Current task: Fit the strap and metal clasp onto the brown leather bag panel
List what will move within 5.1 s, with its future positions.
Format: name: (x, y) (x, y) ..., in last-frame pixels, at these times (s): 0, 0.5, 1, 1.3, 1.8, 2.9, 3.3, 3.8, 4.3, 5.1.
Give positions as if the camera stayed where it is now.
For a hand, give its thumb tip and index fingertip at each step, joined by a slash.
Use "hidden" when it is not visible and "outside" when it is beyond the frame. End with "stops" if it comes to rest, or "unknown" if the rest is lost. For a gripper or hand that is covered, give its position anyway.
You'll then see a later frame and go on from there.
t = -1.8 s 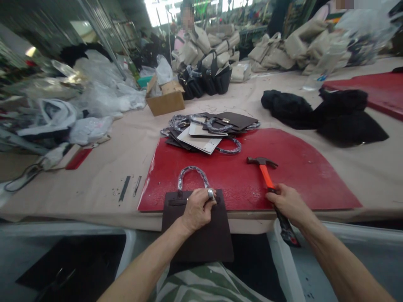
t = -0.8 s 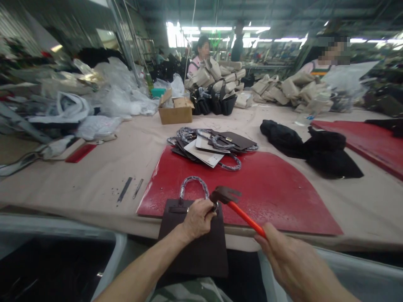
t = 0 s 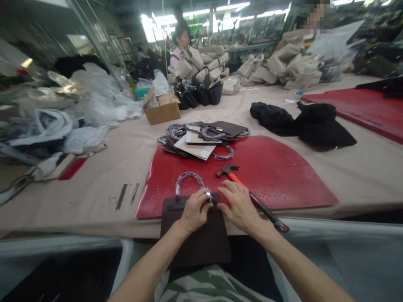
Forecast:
two-pronged metal punch: (208, 196) (160, 179) (123, 185) (134, 179) (135, 175) (194, 196) (195, 198) (199, 202) (200, 203) (205, 200)
left hand: (208, 203)/(212, 199) (172, 182)/(174, 181) (133, 192)/(131, 199) (136, 188)/(135, 193) (140, 184)/(143, 186) (201, 198)/(203, 195) (203, 200)/(205, 196) (205, 203)/(208, 199) (206, 203)/(209, 200) (208, 204)/(212, 200)
right hand: (222, 203)/(219, 190) (213, 211)/(210, 194) (213, 210)/(210, 193) (212, 210)/(210, 193) (211, 210)/(210, 193) (213, 210)/(211, 193) (213, 210)/(211, 193) (213, 211)/(211, 193) (214, 211)/(213, 192) (249, 195)/(251, 190)

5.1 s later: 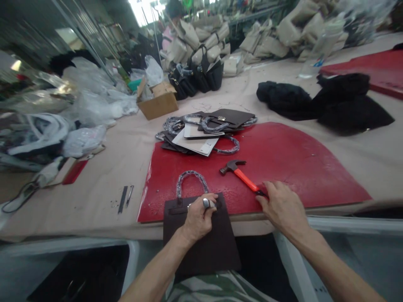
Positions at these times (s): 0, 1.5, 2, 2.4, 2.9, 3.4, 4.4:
orange-handled claw hammer: (254, 188) hidden hidden hidden (267, 186) stops
two-pronged metal punch: (208, 203) hidden hidden hidden (125, 179) (129, 183) (130, 187)

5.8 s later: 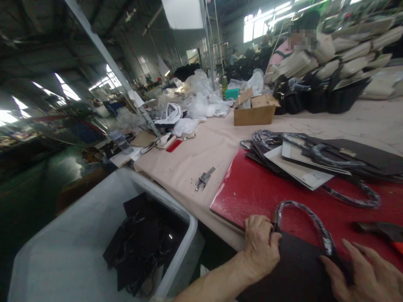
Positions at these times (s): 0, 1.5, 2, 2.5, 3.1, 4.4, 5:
brown leather bag panel with handle: (296, 273) (290, 270) (298, 289) (305, 296) (301, 293) (298, 285) (300, 284)
flat dark metal punch: (200, 180) (200, 180) (201, 182) (198, 184) (245, 202) (273, 216) (288, 217)
left hand: (277, 235)/(277, 234) (199, 186)/(201, 184) (193, 187)/(192, 187) (193, 190)/(193, 189) (248, 211)/(240, 202) (273, 224)/(273, 222) (289, 223)/(288, 220)
right hand: (319, 256)/(335, 235) (296, 254)/(297, 235) (295, 259)/(296, 238) (310, 278)/(313, 248) (299, 271)/(310, 246) (290, 263)/(302, 244) (294, 266)/(302, 244)

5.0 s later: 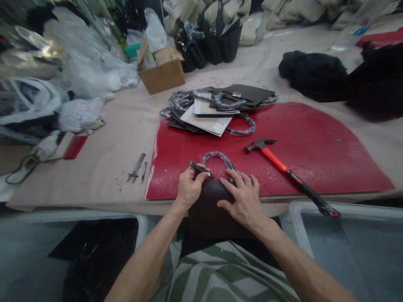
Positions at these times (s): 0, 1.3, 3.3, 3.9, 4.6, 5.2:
orange-handled claw hammer: (287, 170) (287, 170) hidden (269, 177) (272, 178) (272, 178)
flat dark metal punch: (200, 169) (204, 194) (216, 185) (214, 187) (209, 193) (210, 193)
left hand: (206, 172)/(206, 169) (209, 194)/(212, 192) (216, 191)/(220, 189) stops

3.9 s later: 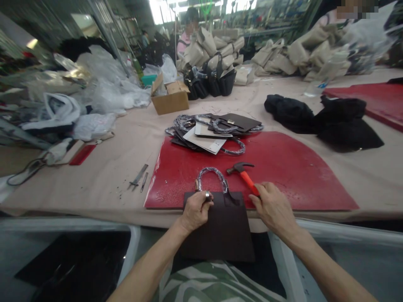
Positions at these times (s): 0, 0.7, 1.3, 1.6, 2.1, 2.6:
right hand: (252, 194)/(252, 191) (217, 212)/(218, 192) (217, 211)/(218, 191) (218, 211)/(219, 191) (218, 211)/(219, 191) (246, 198)/(246, 188)

